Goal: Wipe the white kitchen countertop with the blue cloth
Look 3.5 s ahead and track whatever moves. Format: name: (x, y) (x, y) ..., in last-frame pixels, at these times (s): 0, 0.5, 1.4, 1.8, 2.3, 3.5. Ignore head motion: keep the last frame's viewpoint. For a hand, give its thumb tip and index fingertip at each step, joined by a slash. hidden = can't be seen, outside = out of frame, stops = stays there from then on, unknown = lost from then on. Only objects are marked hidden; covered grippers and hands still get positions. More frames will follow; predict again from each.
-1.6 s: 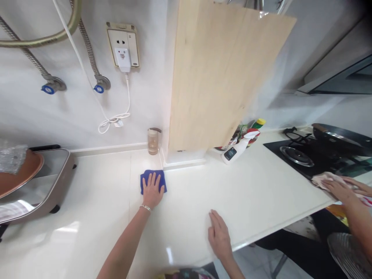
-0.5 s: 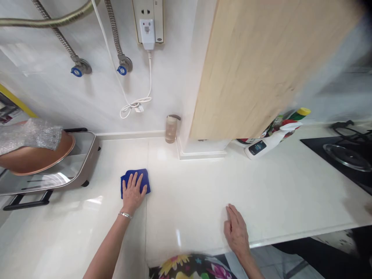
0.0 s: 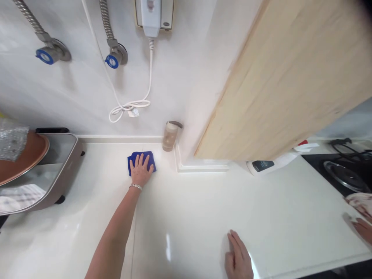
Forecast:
blue cloth: (141, 163) (149, 150) (164, 194) (193, 226) (232, 246) (227, 250)
left hand: (151, 165)/(148, 156) (158, 152)/(156, 144) (172, 201)/(172, 187) (199, 235)/(204, 218) (243, 263)/(248, 241) (241, 268)/(239, 241)
right hand: (231, 253)/(230, 236) (229, 252)/(229, 235) (230, 250)/(232, 234) (231, 253)/(231, 236) (266, 271)/(259, 255) (295, 254)/(289, 238)

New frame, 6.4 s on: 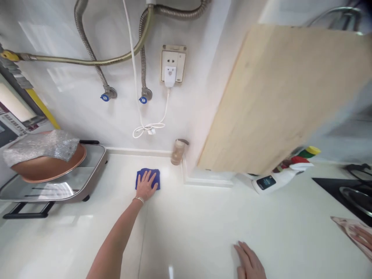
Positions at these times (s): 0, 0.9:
blue cloth: (148, 179) (149, 221)
left hand: (156, 184)/(155, 174) (167, 222)/(166, 204)

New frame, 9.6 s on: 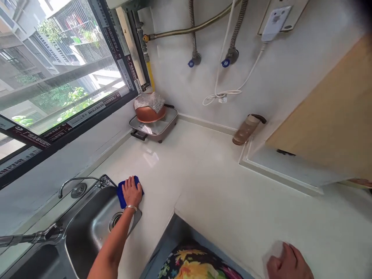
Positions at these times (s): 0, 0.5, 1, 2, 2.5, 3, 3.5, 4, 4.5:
blue cloth: (130, 191) (147, 208) (163, 208) (202, 160) (214, 143) (220, 135) (215, 142) (203, 164) (198, 191)
left hand: (138, 184)/(132, 177) (160, 209)/(161, 195) (175, 212)/(179, 198) (213, 165)/(216, 156) (225, 145)/(224, 138) (231, 136)/(232, 131) (226, 145)/(226, 138) (213, 168)/(215, 159) (207, 200)/(215, 190)
right hand: (269, 263)/(285, 242) (274, 259)/(287, 244) (274, 255)/(286, 243) (277, 253)/(287, 236) (275, 254)/(285, 236) (278, 253)/(285, 235) (280, 251)/(287, 234) stops

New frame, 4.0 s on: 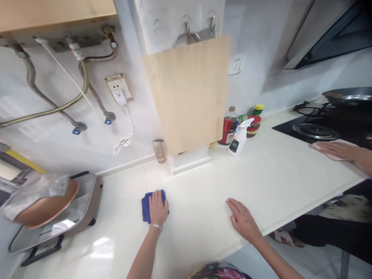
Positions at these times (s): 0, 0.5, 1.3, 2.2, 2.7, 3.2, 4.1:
blue cloth: (155, 205) (169, 239) (177, 211) (164, 175) (162, 171) (167, 189) (212, 216)
left hand: (164, 201)/(160, 191) (181, 237)/(178, 218) (186, 206)/(182, 194) (169, 169)/(168, 164) (168, 167)/(166, 162) (176, 185)/(172, 178) (187, 201)/(188, 195)
right hand: (234, 214)/(226, 201) (234, 215)/(226, 200) (235, 215)/(226, 200) (235, 215)/(226, 200) (235, 214)/(226, 200) (235, 213)/(226, 199) (209, 215)/(204, 200)

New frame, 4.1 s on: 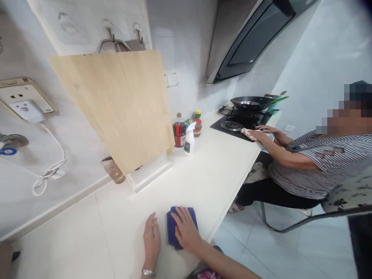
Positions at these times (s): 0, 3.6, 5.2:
blue cloth: (183, 227) hidden (231, 163)
left hand: (155, 222)/(156, 214) (258, 136)/(248, 149) unknown

